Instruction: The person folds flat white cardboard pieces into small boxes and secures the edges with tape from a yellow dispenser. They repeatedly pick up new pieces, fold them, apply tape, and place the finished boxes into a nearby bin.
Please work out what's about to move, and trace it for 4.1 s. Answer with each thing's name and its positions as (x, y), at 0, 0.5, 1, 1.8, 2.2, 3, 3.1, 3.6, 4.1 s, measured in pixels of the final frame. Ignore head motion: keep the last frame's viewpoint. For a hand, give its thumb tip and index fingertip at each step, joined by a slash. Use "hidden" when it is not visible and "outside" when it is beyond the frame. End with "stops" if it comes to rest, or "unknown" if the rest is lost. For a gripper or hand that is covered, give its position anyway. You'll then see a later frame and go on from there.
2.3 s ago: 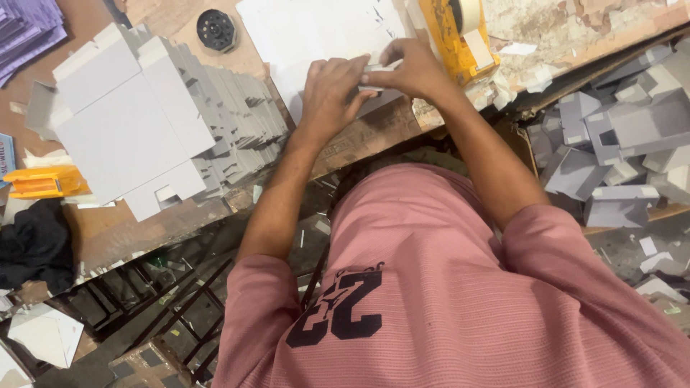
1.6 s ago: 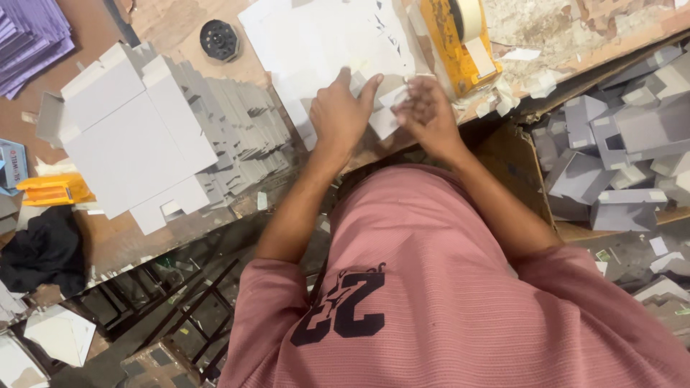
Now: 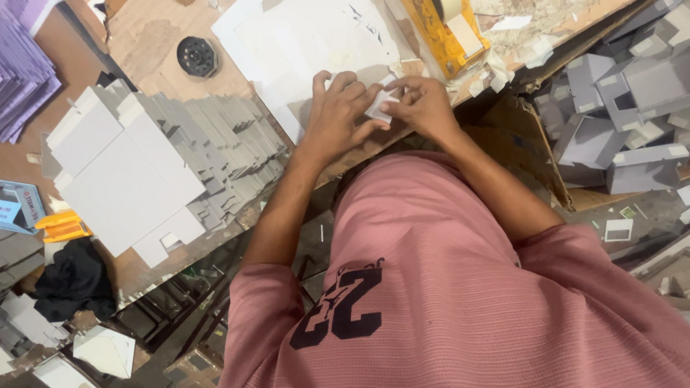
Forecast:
small grey-white cardboard box: (378, 105) (388, 118) hidden hidden (650, 84) stops
grey-white cardboard box blank: (125, 181) (125, 181) (125, 181) (94, 152) (271, 93) (329, 60) stops
left hand: (388, 129)/(378, 85) (395, 139)/(392, 94) (322, 165)/(317, 162) (55, 212)/(29, 205) (296, 171)/(292, 164) (322, 74)/(319, 39) (336, 79)/(323, 37) (345, 75)/(344, 40) (346, 73)/(347, 38)
right hand: (386, 108)/(389, 94) (407, 126)/(402, 114) (629, 76)/(648, 62) (164, 133)/(161, 70) (320, 135)/(283, 57) (362, 65)/(341, 38) (358, 66)/(341, 29) (359, 69)/(340, 39) (361, 87)/(352, 33)

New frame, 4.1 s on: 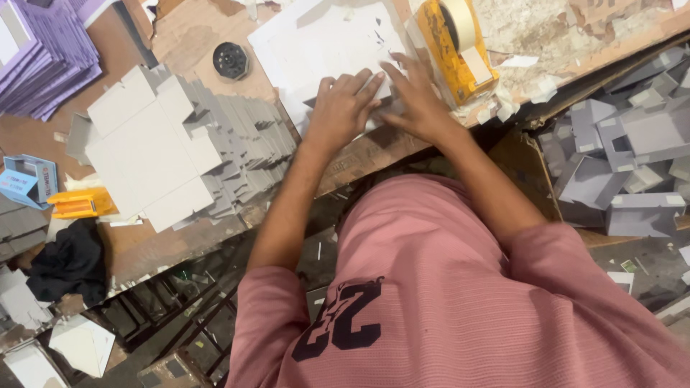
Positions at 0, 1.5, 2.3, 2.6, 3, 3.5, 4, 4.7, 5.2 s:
strips of masking tape: hidden (540, 91) hidden hidden hidden (505, 88) (503, 103) (494, 76) hidden
right hand: (388, 118)/(387, 70) (525, 88)/(520, 103) (477, 56)/(475, 74) (463, 59)/(467, 75) (500, 48)/(483, 79) (481, 87)/(496, 81) (479, 101)/(501, 95) (471, 76)/(479, 77) (479, 88)/(484, 99)

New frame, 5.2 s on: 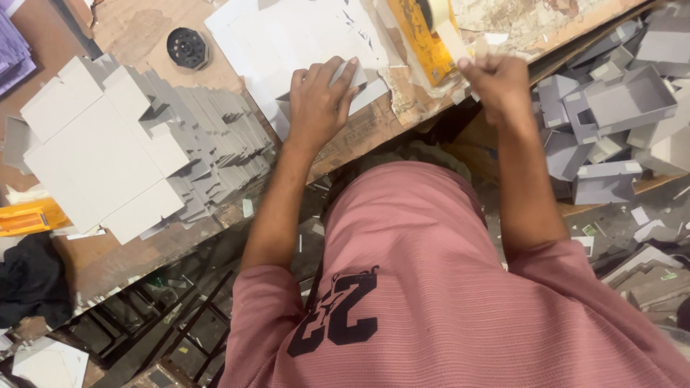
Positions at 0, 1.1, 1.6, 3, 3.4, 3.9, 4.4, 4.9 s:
grey-white cardboard box blank: (341, 86) (337, 87) (343, 87) (344, 47) (346, 51) (340, 56) (323, 71) (328, 77)
strips of masking tape: hidden (356, 27) (372, 47) (354, 16) (359, 17) (357, 28) (356, 39) (350, 52)
left hand: (355, 91)/(354, 60) (356, 95)/(342, 45) (359, 99)/(341, 48) (359, 58)/(343, 18) (368, 71)/(350, 11) (347, 64)/(328, 25) (305, 83)/(286, 58) (333, 90)/(325, 56)
right hand: (463, 64)/(469, 76) (361, 76)/outside (367, 75)/(369, 28) (375, 32)/outside (366, 51)/outside (372, 43)/outside (355, 61)/(370, 15) (356, 73)/(366, 31)

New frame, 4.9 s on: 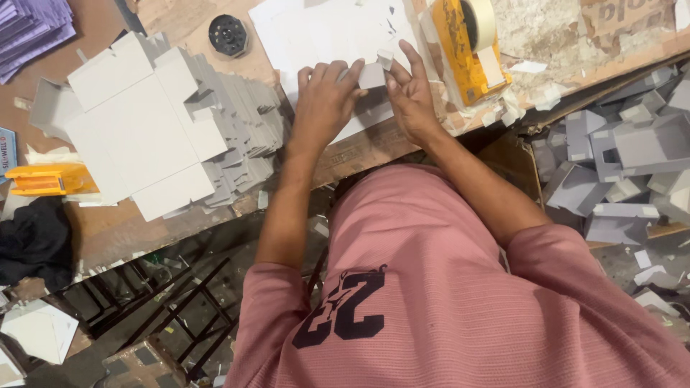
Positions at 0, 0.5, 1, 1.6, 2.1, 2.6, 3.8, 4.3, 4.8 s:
grey-white cardboard box blank: (361, 80) (362, 86) (363, 86) (363, 88) (371, 87) (364, 91) (347, 99) stops
strips of masking tape: (385, 58) (392, 51) (390, 57) (377, 82) hidden hidden hidden hidden hidden
left hand: (365, 93)/(362, 60) (377, 99)/(368, 67) (376, 101)/(368, 72) (375, 100)/(371, 70) (377, 98)/(376, 67) (377, 70)/(348, 58) (363, 112)/(348, 81) stops
right hand: (389, 80)/(404, 40) (385, 85)/(408, 37) (385, 85)/(419, 32) (376, 83)/(388, 19) (395, 90)/(386, 76) (372, 124)/(371, 111) (490, 66)/(490, 69) (529, 95)/(545, 89) (372, 95)/(382, 67)

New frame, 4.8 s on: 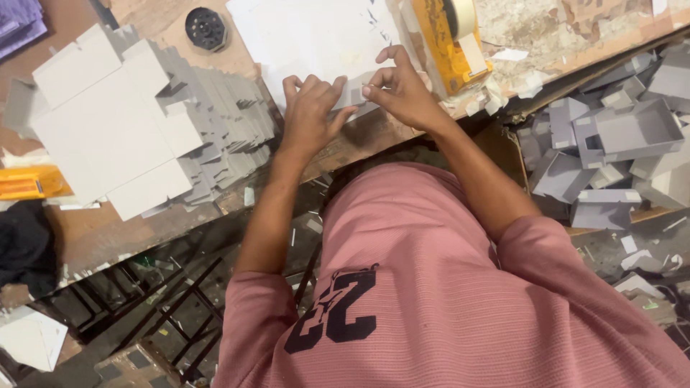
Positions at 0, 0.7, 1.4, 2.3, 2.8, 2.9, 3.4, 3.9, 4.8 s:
grey-white cardboard box blank: (345, 95) (348, 99) (349, 81) (348, 98) (330, 71) stops
strips of masking tape: hidden hidden hidden hidden hidden (509, 53) (531, 80) (339, 42) (338, 40)
left hand: (357, 111)/(343, 79) (360, 110)/(345, 79) (355, 126)/(359, 116) (353, 114)/(359, 85) (326, 86)/(331, 54) (327, 87)/(330, 54) (326, 88)/(329, 55) (335, 88)/(329, 51) (344, 91)/(333, 62)
right hand: (366, 90)/(376, 61) (363, 92)/(371, 92) (381, 95)/(379, 65) (403, 36)/(395, 24) (492, 39)/(490, 45) (491, 50)/(501, 45) (517, 84)/(535, 77) (348, 68)/(335, 57) (342, 70)/(342, 69)

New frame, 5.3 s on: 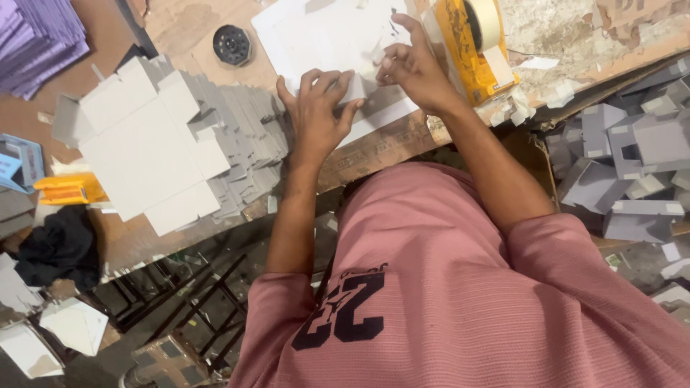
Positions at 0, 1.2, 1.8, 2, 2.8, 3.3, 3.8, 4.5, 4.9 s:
grey-white cardboard box blank: (345, 91) (370, 115) (356, 133) (352, 129) (352, 112) stops
strips of masking tape: (377, 56) (397, 76) (398, 116) (395, 99) (377, 78) (380, 83) (364, 84) (370, 97) hidden
left hand: (360, 101)/(351, 74) (365, 137)/(332, 93) (347, 151)/(332, 122) (356, 147)/(325, 106) (371, 125)/(357, 93) stops
right hand: (379, 64)/(392, 17) (398, 115)/(400, 54) (389, 140)/(401, 84) (385, 126)/(399, 74) (367, 108)/(377, 58) (379, 99)/(392, 51) (368, 102)/(367, 48) (372, 102)/(382, 41) (365, 104)/(368, 54)

